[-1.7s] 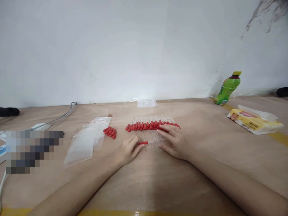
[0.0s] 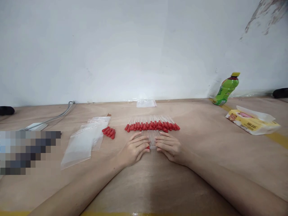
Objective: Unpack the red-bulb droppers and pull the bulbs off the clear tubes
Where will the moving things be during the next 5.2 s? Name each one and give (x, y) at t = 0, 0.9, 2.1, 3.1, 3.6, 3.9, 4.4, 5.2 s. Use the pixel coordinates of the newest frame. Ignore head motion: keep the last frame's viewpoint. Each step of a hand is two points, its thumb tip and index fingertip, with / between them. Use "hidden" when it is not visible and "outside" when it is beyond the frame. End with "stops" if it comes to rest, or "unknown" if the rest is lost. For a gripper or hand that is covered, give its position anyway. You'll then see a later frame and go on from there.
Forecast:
red rubber bulb: (148, 148) (104, 122) hidden hidden hidden hidden hidden hidden
clear dropper tube: (154, 148) (160, 139) hidden hidden hidden hidden hidden hidden
red rubber bulb: (127, 127) (127, 127) (129, 127) (144, 142) (147, 145) hidden hidden (118, 116)
clear dropper tube: (131, 120) (131, 120) (132, 120) (153, 142) (151, 144) (151, 146) (153, 148) (161, 132)
left hand: (149, 149)/(151, 147) (107, 123)/(102, 123) (135, 128)/(134, 127) (144, 145)/(146, 137) (149, 147)/(151, 143) (149, 149)/(152, 145) (149, 150)/(151, 149) (118, 119)/(120, 118)
right hand: (159, 149)/(155, 148) (164, 141)/(161, 138) (157, 155)/(154, 137) (157, 143)/(154, 142) (153, 146)/(150, 144) (154, 148)/(153, 149) (156, 149)/(154, 149) (167, 135)/(163, 133)

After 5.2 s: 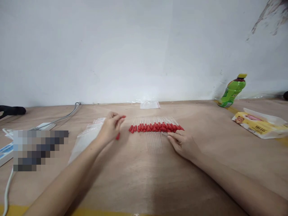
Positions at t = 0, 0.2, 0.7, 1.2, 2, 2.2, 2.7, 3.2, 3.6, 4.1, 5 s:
red rubber bulb: (123, 117) (108, 118) (109, 127) (109, 128) hidden hidden hidden hidden hidden hidden hidden
clear dropper tube: (166, 134) (166, 135) (162, 141) hidden hidden hidden hidden hidden hidden hidden hidden
red rubber bulb: hidden hidden hidden (135, 128) (135, 128) (130, 121) (148, 144) (151, 147) (152, 149) (153, 151) hidden
clear dropper tube: hidden hidden hidden hidden (136, 121) (136, 113) (157, 144) (155, 146) (156, 149) (158, 151) (167, 136)
left hand: (123, 120)/(124, 118) (111, 119)/(111, 117) (115, 127)/(111, 128) (114, 125)/(110, 127) (131, 124)/(127, 128) (131, 123)/(128, 125) (148, 146)/(146, 145) (153, 149)/(155, 145) (153, 152)/(156, 149) (153, 153)/(155, 152) (123, 131)/(124, 131)
right hand: (171, 137)/(167, 135) (171, 139)/(167, 137) (165, 142)/(162, 140) (160, 148)/(161, 142) (162, 146)/(162, 136) (165, 141)/(166, 130) (161, 146)/(159, 141) (158, 149)/(155, 144) (159, 151)/(156, 151) (163, 152)/(158, 151) (173, 141)/(170, 140)

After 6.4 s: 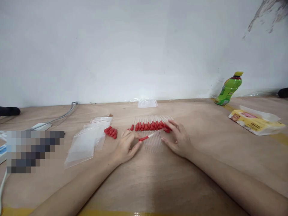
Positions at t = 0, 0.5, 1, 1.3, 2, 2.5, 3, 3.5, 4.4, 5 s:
red rubber bulb: (144, 139) (146, 143) (148, 147) (149, 149) (119, 127) hidden hidden hidden hidden hidden
clear dropper tube: (154, 133) (154, 146) (153, 148) (154, 149) (165, 132) (164, 138) hidden hidden hidden hidden
red rubber bulb: (132, 127) (132, 127) (132, 127) (132, 127) (132, 127) (132, 127) (132, 127) (132, 127) (131, 126) (148, 143)
clear dropper tube: hidden (134, 120) (134, 120) (134, 120) (134, 120) (134, 120) (134, 120) (134, 120) (134, 119) (157, 143)
left hand: (139, 142)/(140, 140) (151, 150)/(153, 142) (150, 151)/(153, 148) (150, 151)/(152, 149) (118, 130)/(121, 127) (123, 133)/(120, 136) (127, 135)/(127, 133) (123, 134)/(120, 134) (131, 127)/(129, 128) (143, 145)/(147, 142)
right hand: (164, 139)/(164, 124) (158, 148)/(155, 145) (157, 149)/(154, 150) (159, 150)/(155, 150) (171, 135)/(168, 133) (168, 140)/(165, 139) (162, 146)/(162, 141) (161, 148)/(161, 141) (160, 155)/(158, 137) (160, 147)/(158, 143)

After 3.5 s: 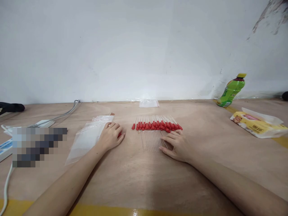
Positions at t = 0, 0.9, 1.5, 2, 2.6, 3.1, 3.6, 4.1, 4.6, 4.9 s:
red rubber bulb: (134, 127) (132, 125) (149, 143) hidden hidden (152, 147) (121, 124) (115, 129) hidden hidden
clear dropper tube: (136, 119) (135, 118) (157, 143) (157, 145) (156, 147) (156, 148) (165, 133) (164, 138) hidden hidden
left hand: (124, 133)/(121, 133) (132, 126)/(130, 128) (143, 144)/(147, 141) (154, 147)/(156, 143) (153, 149)/(157, 145) (152, 149)/(155, 147) (120, 127)/(123, 126) (120, 132)/(117, 133) (124, 134)/(120, 131) (139, 127)/(134, 125)
right hand: (161, 147)/(161, 140) (160, 154)/(159, 137) (160, 146)/(158, 142) (161, 146)/(161, 146) (160, 148)/(157, 148) (161, 148)/(157, 149) (171, 137)/(167, 133) (168, 138)/(166, 139) (161, 147)/(162, 140) (162, 150)/(161, 138)

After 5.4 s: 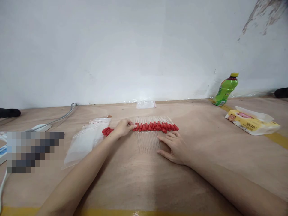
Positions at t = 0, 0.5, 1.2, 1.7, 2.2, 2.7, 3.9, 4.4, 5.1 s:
red rubber bulb: (135, 128) (139, 137) (149, 144) (149, 147) (149, 150) (116, 126) hidden hidden hidden
clear dropper tube: (136, 121) (151, 131) (153, 144) (152, 148) (152, 150) (165, 133) (162, 141) hidden hidden
red rubber bulb: hidden hidden hidden hidden hidden hidden (137, 127) (137, 126) (143, 142)
left hand: (136, 125)/(133, 128) (136, 138)/(137, 138) (150, 147)/(153, 142) (150, 150)/(152, 147) (149, 152)/(150, 150) (115, 128)/(120, 125) (122, 138)/(121, 134) (139, 127)/(134, 128) (139, 143)/(138, 143)
right hand: (159, 152)/(158, 139) (161, 144)/(161, 128) (157, 145)/(154, 144) (155, 149)/(153, 152) (157, 151)/(154, 151) (171, 137)/(166, 132) (161, 146)/(161, 140) (159, 149)/(160, 139) (160, 146)/(157, 132)

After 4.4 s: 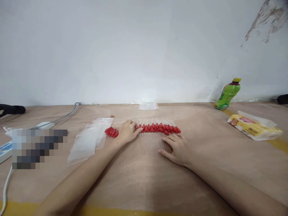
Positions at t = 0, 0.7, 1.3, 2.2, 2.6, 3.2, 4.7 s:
red rubber bulb: (139, 127) (145, 143) (149, 147) (151, 151) hidden hidden hidden
clear dropper tube: hidden (155, 142) (154, 147) (155, 151) (166, 139) (167, 137) hidden
left hand: (141, 128)/(136, 129) (141, 144)/(140, 143) (149, 150)/(152, 146) (150, 153)/(152, 151) (139, 143)/(141, 142) (125, 131)/(126, 135) (137, 128)/(133, 130)
right hand: (160, 151)/(161, 140) (162, 147)/(159, 134) (157, 149)/(155, 147) (160, 152)/(155, 151) (171, 145)/(164, 143) (174, 141)/(171, 142) (163, 154)/(162, 136)

